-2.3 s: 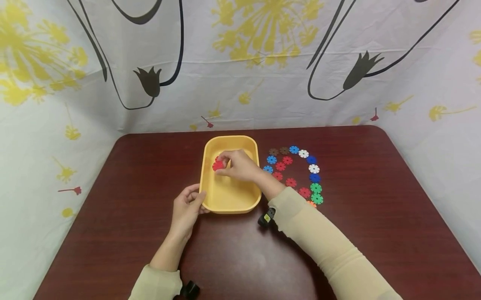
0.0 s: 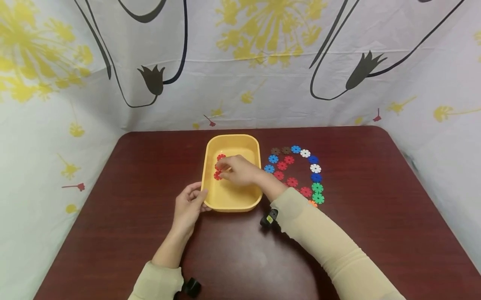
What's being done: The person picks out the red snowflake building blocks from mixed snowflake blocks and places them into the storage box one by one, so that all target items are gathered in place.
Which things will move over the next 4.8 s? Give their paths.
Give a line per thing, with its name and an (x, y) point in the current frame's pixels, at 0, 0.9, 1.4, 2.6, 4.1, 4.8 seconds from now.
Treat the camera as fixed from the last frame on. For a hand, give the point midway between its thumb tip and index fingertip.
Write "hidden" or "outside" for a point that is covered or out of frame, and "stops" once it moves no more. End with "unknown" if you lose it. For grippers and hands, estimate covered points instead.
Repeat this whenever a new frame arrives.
right hand: (222, 171) (254, 152) (267, 150) (293, 162) (298, 166) (296, 167)

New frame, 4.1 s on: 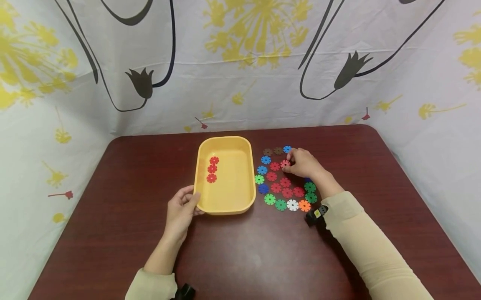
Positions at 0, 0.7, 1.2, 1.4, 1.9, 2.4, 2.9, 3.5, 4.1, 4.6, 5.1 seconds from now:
red snowflake block: (285, 165) (287, 165) (285, 161) (283, 159) (279, 156) (274, 154) (266, 154) (256, 156) (243, 159) (234, 160) (228, 163)
right hand: (290, 166) (288, 167) (287, 162) (284, 161) (281, 158) (276, 156) (267, 157) (256, 158) (244, 160) (236, 162) (228, 165)

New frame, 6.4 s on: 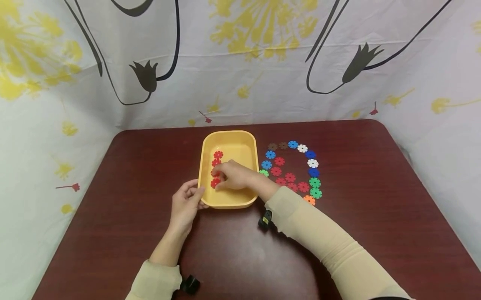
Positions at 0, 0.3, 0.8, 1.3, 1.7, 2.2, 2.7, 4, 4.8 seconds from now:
right hand: (218, 182) (219, 186) (228, 176) (256, 161) (280, 164) (283, 167) (288, 168) (289, 166) (282, 157)

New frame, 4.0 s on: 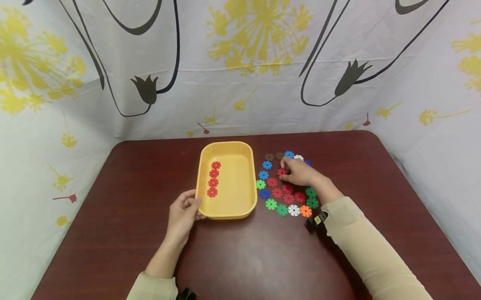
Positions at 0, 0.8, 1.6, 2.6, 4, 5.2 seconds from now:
red snowflake block: (282, 172) (278, 163) (248, 165) (212, 189) (211, 203) (211, 203)
right hand: (285, 174) (278, 166) (248, 168) (213, 194) (219, 199) (247, 167)

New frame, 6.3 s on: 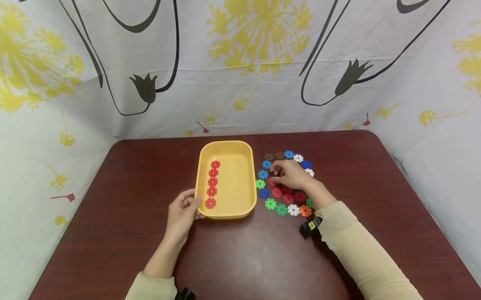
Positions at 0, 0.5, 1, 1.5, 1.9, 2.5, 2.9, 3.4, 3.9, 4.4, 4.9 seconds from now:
red snowflake block: (272, 181) (275, 178) (278, 174) (278, 171) (275, 161) (264, 155) (253, 153) (240, 154) (232, 154) (227, 154) (223, 154)
right hand: (275, 176) (278, 180) (280, 174) (280, 172) (276, 163) (264, 156) (255, 155) (241, 156) (233, 156) (228, 155) (224, 154)

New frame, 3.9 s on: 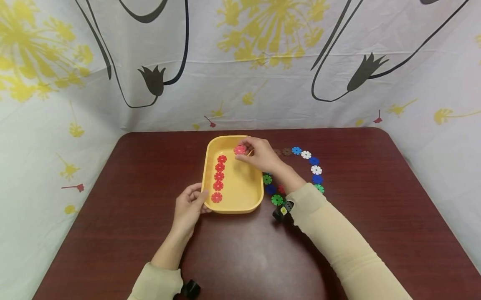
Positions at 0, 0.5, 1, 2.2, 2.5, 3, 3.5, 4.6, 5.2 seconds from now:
red snowflake block: (240, 150) (234, 150) (230, 149) (231, 159) stops
right hand: (241, 152) (235, 150) (231, 150) (228, 155) (229, 150) (255, 146) (276, 159) (297, 175) (298, 178)

